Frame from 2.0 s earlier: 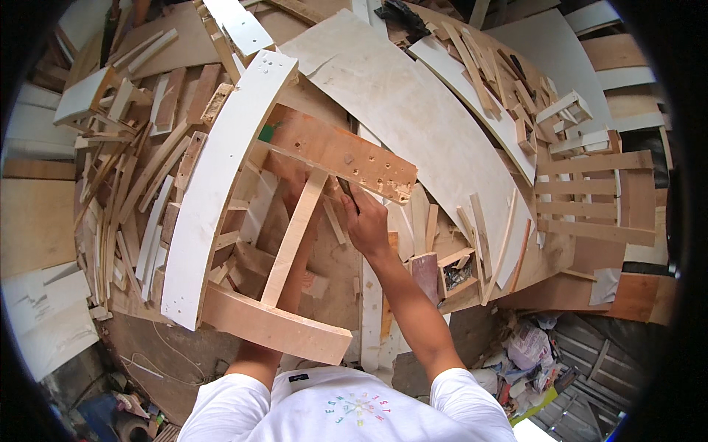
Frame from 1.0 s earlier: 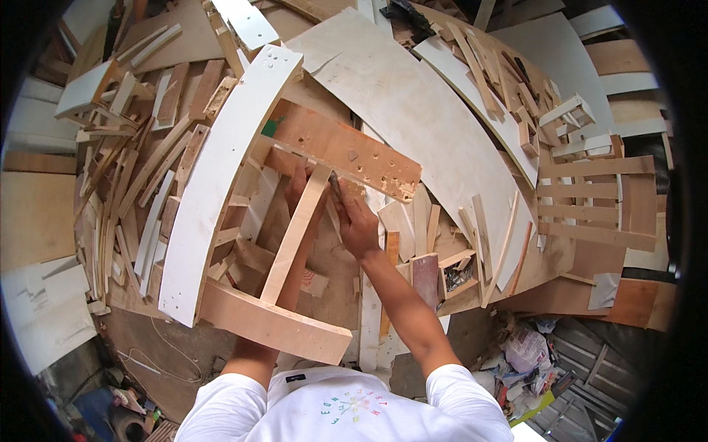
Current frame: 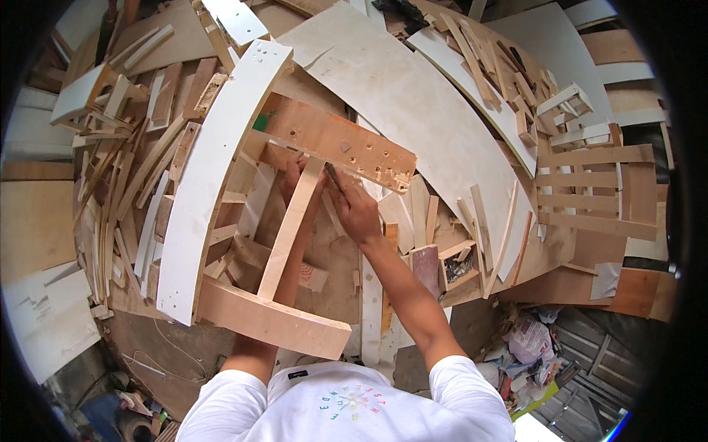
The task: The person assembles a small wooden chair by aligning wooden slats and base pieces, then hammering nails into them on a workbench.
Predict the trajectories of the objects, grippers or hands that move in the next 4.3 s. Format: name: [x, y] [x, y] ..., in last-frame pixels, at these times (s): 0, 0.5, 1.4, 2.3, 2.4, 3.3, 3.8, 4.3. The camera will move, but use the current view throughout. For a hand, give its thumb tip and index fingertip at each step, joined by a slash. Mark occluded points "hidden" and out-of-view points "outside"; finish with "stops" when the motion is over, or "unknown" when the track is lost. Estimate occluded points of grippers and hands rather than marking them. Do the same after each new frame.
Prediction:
claw hammer: [334, 179] [335, 184] [331, 177] [326, 179] [324, 176] [328, 177] [322, 172] [367, 197]
right hand: [340, 192]/[342, 167] [340, 198]/[340, 172] [338, 194]/[335, 167] [332, 191]/[328, 169] [335, 190]/[333, 169] [335, 192]/[331, 168] [333, 190]/[333, 169] [366, 208]/[375, 186]

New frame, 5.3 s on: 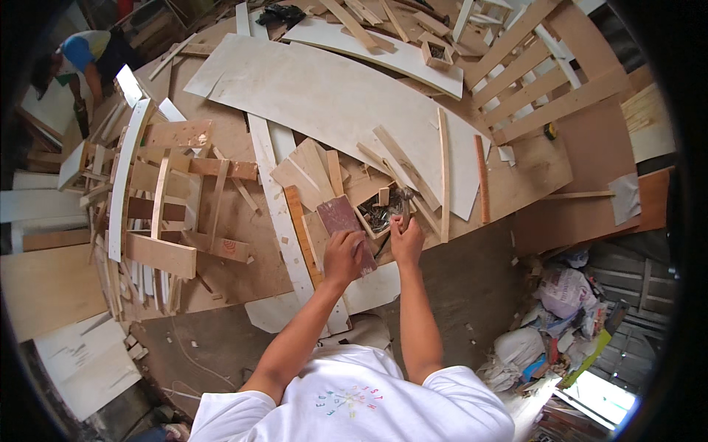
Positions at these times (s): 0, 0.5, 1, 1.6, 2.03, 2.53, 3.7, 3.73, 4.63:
claw hammer: [405, 208] [352, 249] [332, 265] [326, 263] [288, 257] [292, 275] [230, 248] stops
left hand: [360, 244]/[362, 235] [313, 297]/[307, 290] [329, 304]/[325, 300] [281, 288]/[279, 289] [220, 243]/[217, 238] [220, 238]/[217, 235] stops
right hand: [393, 221]/[399, 223] [348, 263]/[353, 259] [336, 280]/[342, 275] [326, 282]/[335, 279] [284, 277]/[292, 276] [283, 291]/[291, 295] [232, 250]/[224, 234] [232, 250]/[223, 234] [236, 253]/[230, 236]

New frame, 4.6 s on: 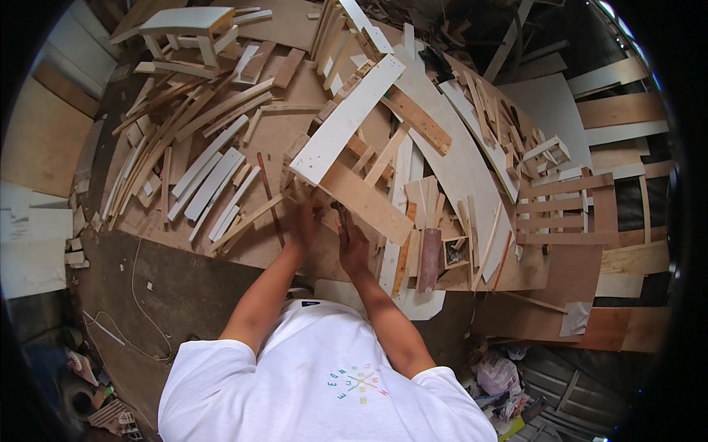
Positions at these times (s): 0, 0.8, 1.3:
left hand: [325, 208]/[320, 197] [326, 209]/[313, 209] [324, 211]/[313, 210]

